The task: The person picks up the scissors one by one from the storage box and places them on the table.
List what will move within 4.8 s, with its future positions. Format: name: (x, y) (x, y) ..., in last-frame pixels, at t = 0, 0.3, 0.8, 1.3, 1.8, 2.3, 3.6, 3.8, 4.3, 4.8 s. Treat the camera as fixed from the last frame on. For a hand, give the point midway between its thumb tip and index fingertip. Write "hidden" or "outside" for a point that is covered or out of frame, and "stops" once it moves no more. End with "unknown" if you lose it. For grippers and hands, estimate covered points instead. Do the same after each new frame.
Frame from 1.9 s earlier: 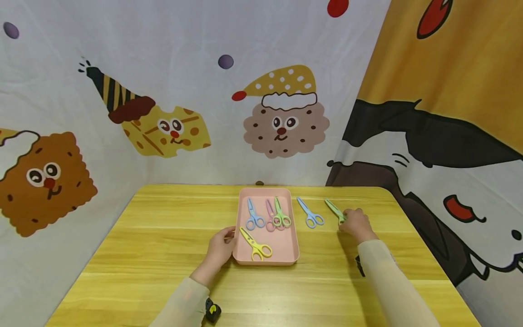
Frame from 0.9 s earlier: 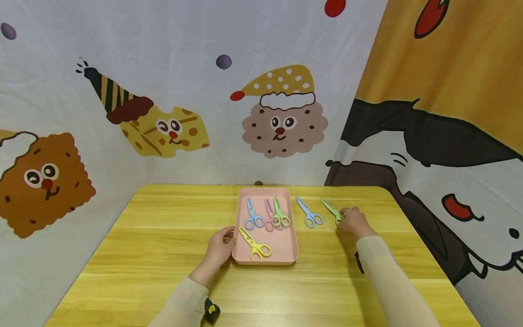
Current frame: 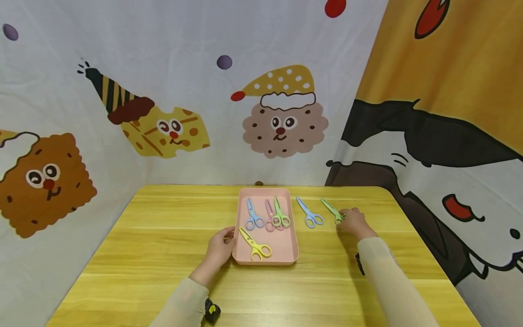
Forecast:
right hand: (341, 220) (341, 220) (341, 220) (341, 220) (337, 213) (307, 208) (252, 235) (249, 238) (251, 249) (256, 255)

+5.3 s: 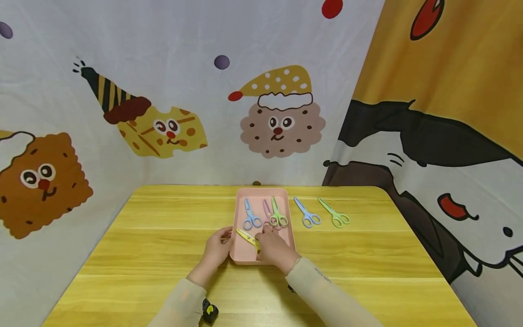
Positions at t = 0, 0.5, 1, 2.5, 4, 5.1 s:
yellow plastic scissors: (253, 242) (256, 242) (256, 242) (258, 240) (265, 225) (280, 216)
right hand: (258, 252) (260, 251) (263, 251) (265, 249) (271, 233) (287, 225)

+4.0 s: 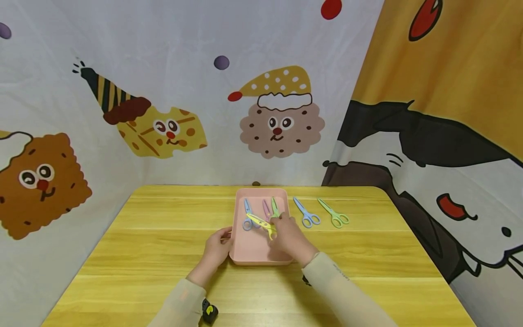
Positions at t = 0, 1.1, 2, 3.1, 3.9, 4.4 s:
yellow plastic scissors: (265, 225) (280, 216) (301, 215) (318, 214) (330, 212) (337, 212)
right hand: (271, 234) (286, 225) (307, 223) (324, 224) (336, 221) (343, 220)

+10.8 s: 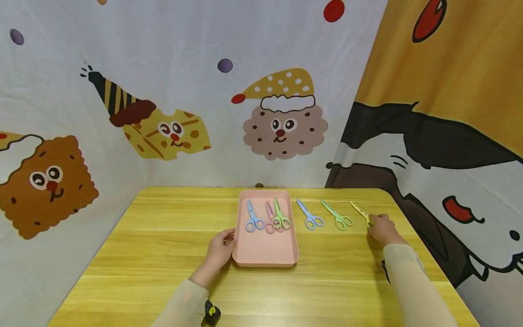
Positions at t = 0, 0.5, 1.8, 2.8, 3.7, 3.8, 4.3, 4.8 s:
right hand: (372, 223) (372, 223) (317, 207) (273, 211) (251, 219) stops

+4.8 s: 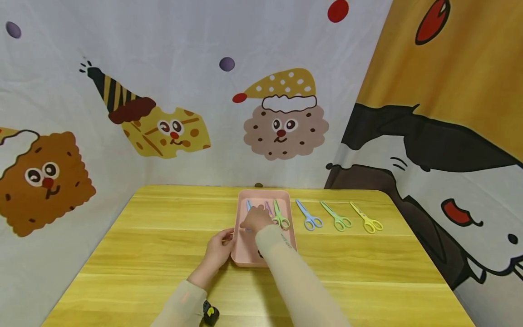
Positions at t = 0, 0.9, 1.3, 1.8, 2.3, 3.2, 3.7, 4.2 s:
blue plastic scissors: (249, 207) (249, 208) (248, 210) (249, 211) (254, 207) (264, 202) (275, 200) (289, 200)
right hand: (247, 221) (253, 223) (254, 222) (256, 221) (259, 220) (267, 213) (277, 211) (291, 210)

